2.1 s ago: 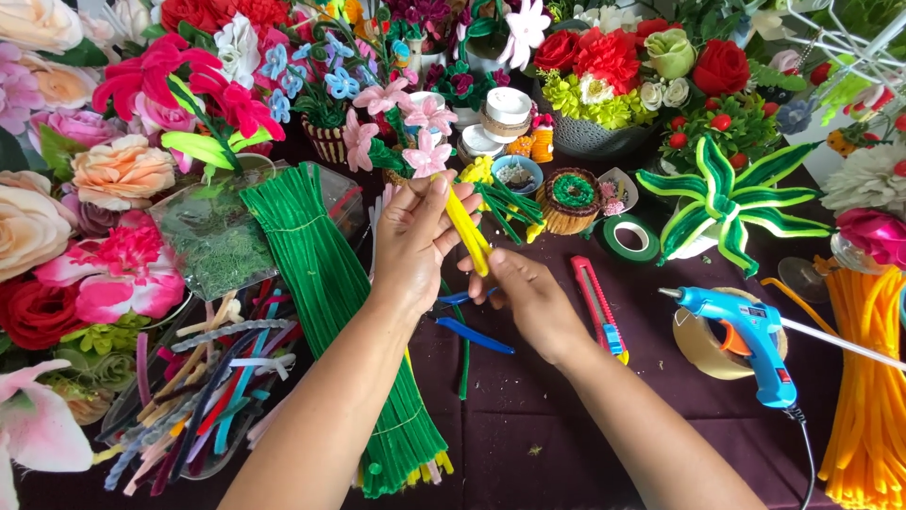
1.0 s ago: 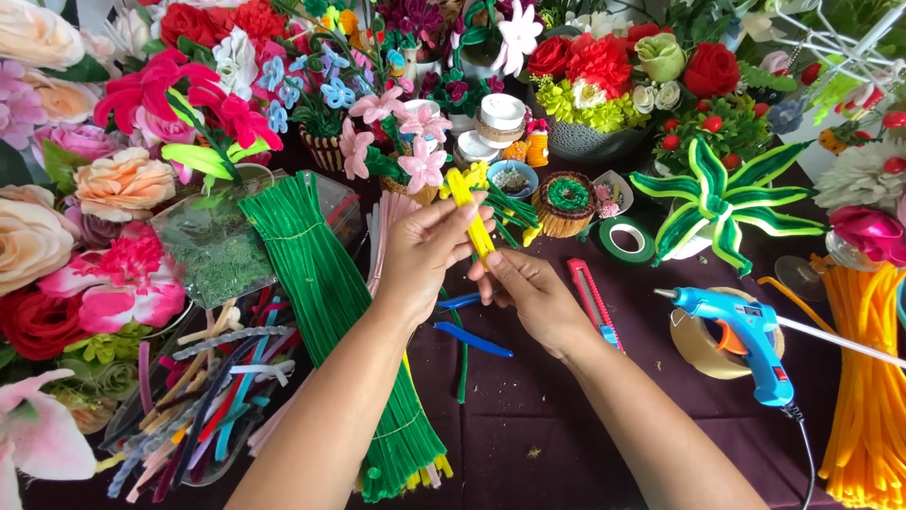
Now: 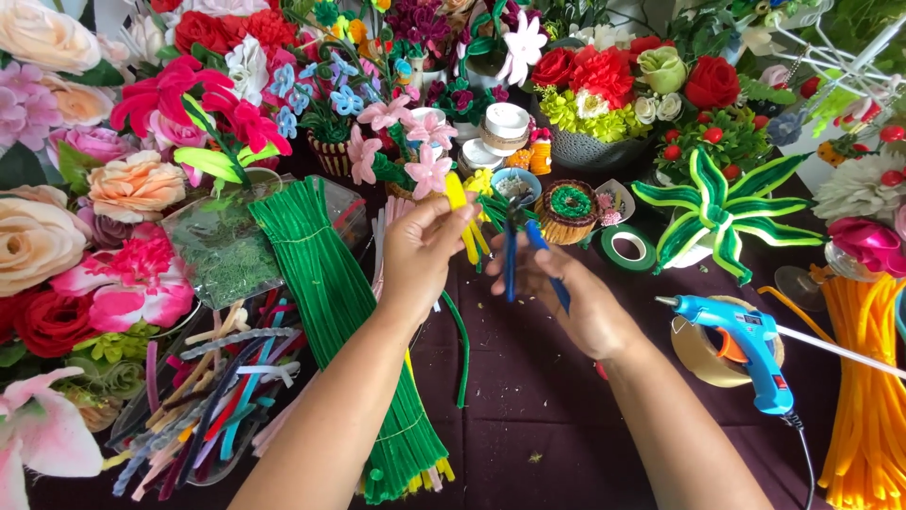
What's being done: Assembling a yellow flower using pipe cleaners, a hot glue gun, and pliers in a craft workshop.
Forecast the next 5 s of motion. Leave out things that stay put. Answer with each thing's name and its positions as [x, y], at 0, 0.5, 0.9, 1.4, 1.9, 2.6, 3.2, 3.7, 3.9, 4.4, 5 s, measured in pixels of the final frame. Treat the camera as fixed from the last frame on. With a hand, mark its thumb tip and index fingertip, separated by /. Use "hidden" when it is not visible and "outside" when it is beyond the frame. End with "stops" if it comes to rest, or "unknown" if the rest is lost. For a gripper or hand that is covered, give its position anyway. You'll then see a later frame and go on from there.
blue-handled pliers: [521, 249] [506, 261] [509, 260] [508, 260] [504, 257] [492, 255] [497, 261] [495, 260] [494, 262] [496, 269] [498, 272]
short yellow pipe cleaner bunch: [466, 220] [479, 219] [482, 219] [483, 228] [480, 226] [476, 223] [425, 195] [434, 199] [436, 201] [448, 210] [449, 211]
left hand: [472, 208]/[473, 193] [484, 223]/[491, 219] [478, 228]/[485, 220] [479, 227]/[489, 221] [478, 223]/[488, 226] [476, 226]/[484, 221] [420, 184]/[418, 170] [432, 188]/[429, 174] [435, 190]/[432, 176] [452, 199]/[448, 185] [453, 200]/[449, 186]
right hand: [541, 261]/[494, 246] [530, 270]/[486, 262] [534, 269]/[489, 259] [536, 272]/[487, 258] [530, 278]/[482, 258] [505, 273]/[473, 272] [493, 284]/[498, 244] [492, 286]/[501, 243] [488, 289]/[499, 243] [492, 296]/[503, 247] [494, 295]/[512, 260]

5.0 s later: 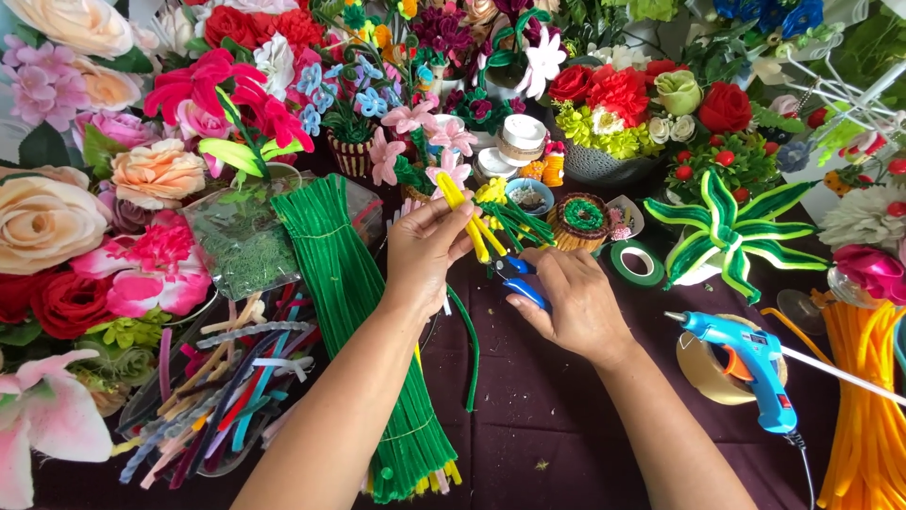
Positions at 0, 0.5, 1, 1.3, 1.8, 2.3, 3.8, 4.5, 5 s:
blue-handled pliers: [517, 279] [488, 286] [463, 336] [471, 338] stops
short yellow pipe cleaner bunch: [467, 217] [439, 196] [458, 204] [488, 221] [496, 229] [495, 228] [490, 228] [503, 258] [517, 241]
left hand: [472, 206]/[468, 192] [435, 190]/[429, 172] [461, 195]/[455, 173] [492, 215]/[489, 195] [498, 223]/[497, 202] [498, 218]/[499, 199] [491, 217]/[490, 198] [513, 248]/[505, 226] [499, 270]/[493, 243]
right hand: [510, 301]/[528, 268] [487, 312]/[498, 270] [458, 360]/[472, 311] [533, 258]/[513, 259] [516, 272]/[513, 272] [511, 275]/[507, 282] [507, 273]/[503, 284] [533, 262]/[528, 266] [554, 257]/[549, 250]

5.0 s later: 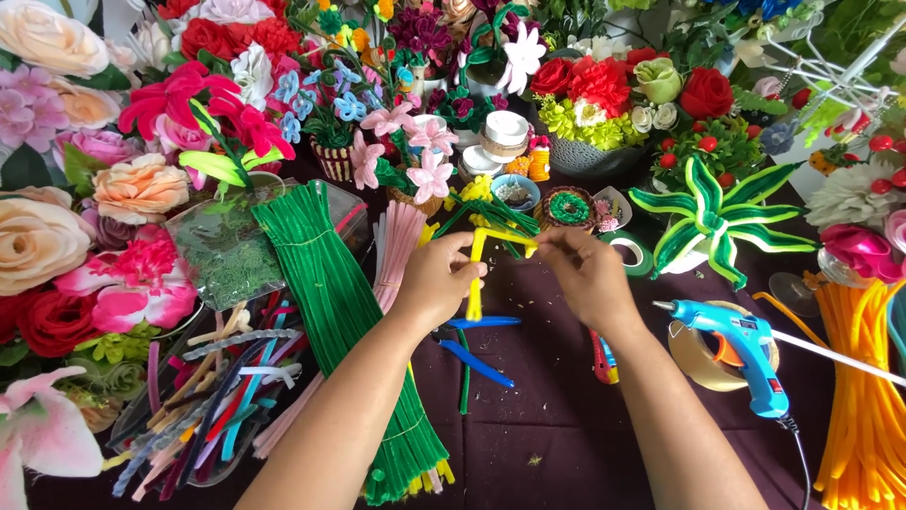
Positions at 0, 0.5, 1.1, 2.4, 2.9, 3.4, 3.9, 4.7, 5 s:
short yellow pipe cleaner bunch: [503, 237] [498, 229] [496, 270] [498, 248] [475, 233] [462, 243] [471, 263] [501, 246] [502, 245]
short yellow pipe cleaner piece: [477, 288] [486, 302] [486, 302] [486, 302] [486, 302] [496, 267] [497, 265] hidden hidden
left hand: [486, 267]/[480, 240] [496, 236]/[496, 222] [501, 251]/[505, 232] [499, 236]/[502, 232] [475, 220]/[479, 209] [464, 220]/[476, 200] [495, 238]/[496, 227] [502, 249]/[501, 233] [497, 245]/[501, 234]
right hand: [540, 250]/[535, 245] [522, 250]/[518, 245] [497, 277]/[493, 273] [500, 264]/[494, 273] [495, 265]/[493, 262] [508, 280]/[498, 276] [506, 265]/[502, 242] [500, 265]/[498, 272] [503, 262]/[498, 266]

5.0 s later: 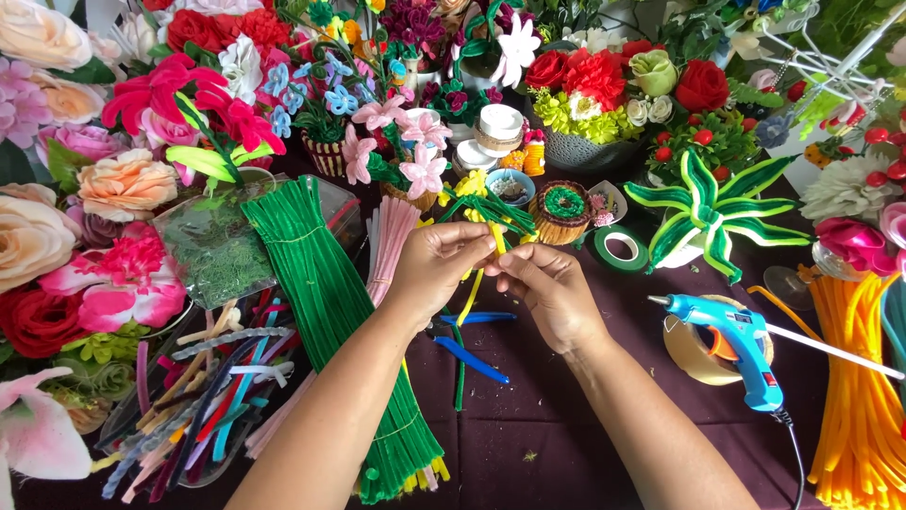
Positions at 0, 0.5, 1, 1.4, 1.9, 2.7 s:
short yellow pipe cleaner bunch: [497, 241] [487, 237] [491, 241] [468, 225] [467, 242] [458, 226]
short yellow pipe cleaner piece: [471, 296] [471, 296] [471, 296] [471, 296] [519, 234] [472, 226]
left hand: [492, 242]/[496, 230] [494, 230]/[493, 227] [496, 232]/[496, 237] [470, 212]/[472, 209] [466, 223]/[473, 206] [468, 211]/[463, 205]
right hand: [498, 259]/[493, 262] [509, 244]/[501, 242] [499, 258]/[492, 267] [478, 280]/[472, 272] [518, 245]/[515, 244] [504, 253]/[499, 259]

